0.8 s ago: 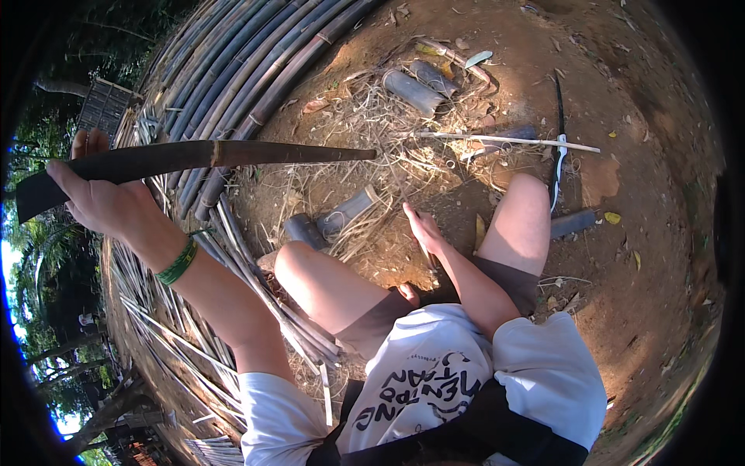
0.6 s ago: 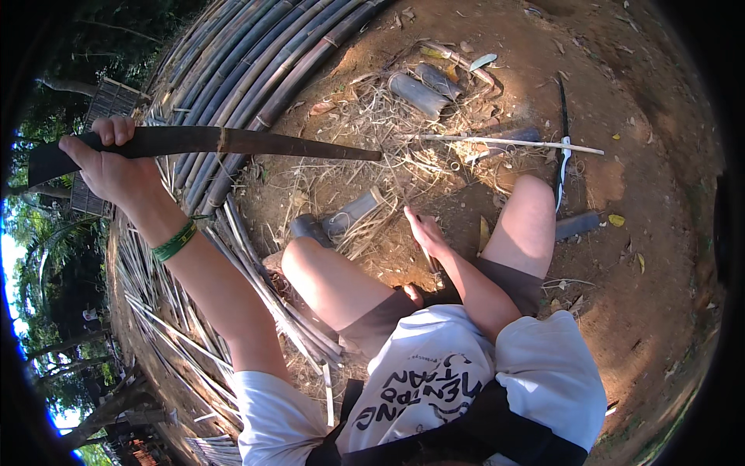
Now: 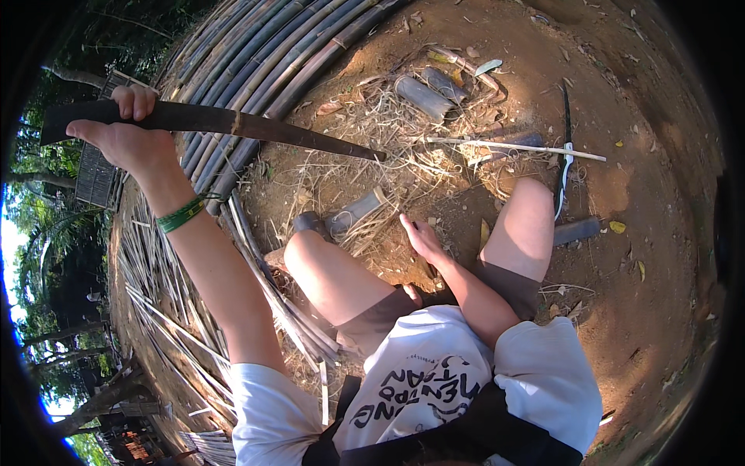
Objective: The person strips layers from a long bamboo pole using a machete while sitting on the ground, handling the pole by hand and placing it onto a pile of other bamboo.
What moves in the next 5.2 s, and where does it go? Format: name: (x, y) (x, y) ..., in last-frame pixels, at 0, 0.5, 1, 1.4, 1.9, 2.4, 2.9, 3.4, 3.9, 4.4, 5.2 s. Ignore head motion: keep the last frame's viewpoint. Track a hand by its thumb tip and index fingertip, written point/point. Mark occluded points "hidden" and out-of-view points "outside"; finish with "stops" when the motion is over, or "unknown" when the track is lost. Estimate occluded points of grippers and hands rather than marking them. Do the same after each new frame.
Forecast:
long dark split bamboo strip: (239, 123) (225, 152) (217, 162) (219, 166) (216, 165) (213, 162) (211, 162) (210, 163) stops
machete: (400, 210) (398, 213) (389, 219) (389, 220) (398, 214) (398, 209) (398, 208) (398, 208) (395, 209) stops
left hand: (67, 138)/(115, 100) (76, 192)/(111, 161) (68, 211)/(103, 177) (69, 214)/(106, 183) (67, 215)/(100, 168) (69, 205)/(98, 162) (69, 193)/(104, 164) (70, 197)/(104, 172) (71, 201)/(106, 176) stops
right hand: (403, 218)/(411, 237) (396, 221)/(410, 240) (386, 224)/(394, 246) (384, 227)/(392, 248) (394, 217)/(399, 241) (396, 210)/(402, 232) (397, 211)/(401, 232) (399, 214)/(403, 235) (394, 213)/(398, 233) (395, 217)/(398, 232) (393, 220)/(396, 244)

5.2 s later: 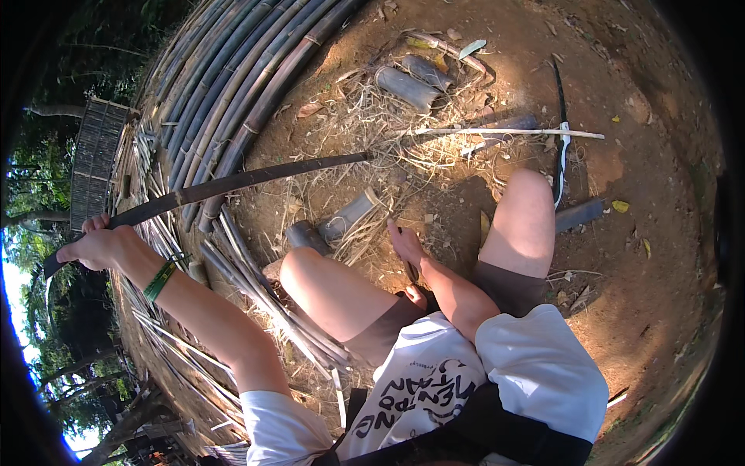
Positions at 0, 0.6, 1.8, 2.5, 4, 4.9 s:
long dark split bamboo strip: (192, 195) (194, 191) (188, 346) (261, 288) (258, 301) (258, 301)
machete: (391, 216) (394, 224) (421, 215) (407, 204) (478, 194) (482, 191)
short dark bamboo tube: (305, 236) (305, 236) (305, 236) (305, 236) (305, 236) (307, 266)
left hand: (63, 265)/(90, 230) (63, 254)/(89, 231) (193, 448)/(186, 424) (297, 356)/(310, 344) (330, 256)/(309, 271) (316, 265)/(299, 278)
right hand: (390, 222)/(396, 245) (394, 230)/(404, 250) (424, 221)/(435, 239) (429, 250)/(439, 240) (465, 241)/(481, 233) (466, 238)/(479, 234)

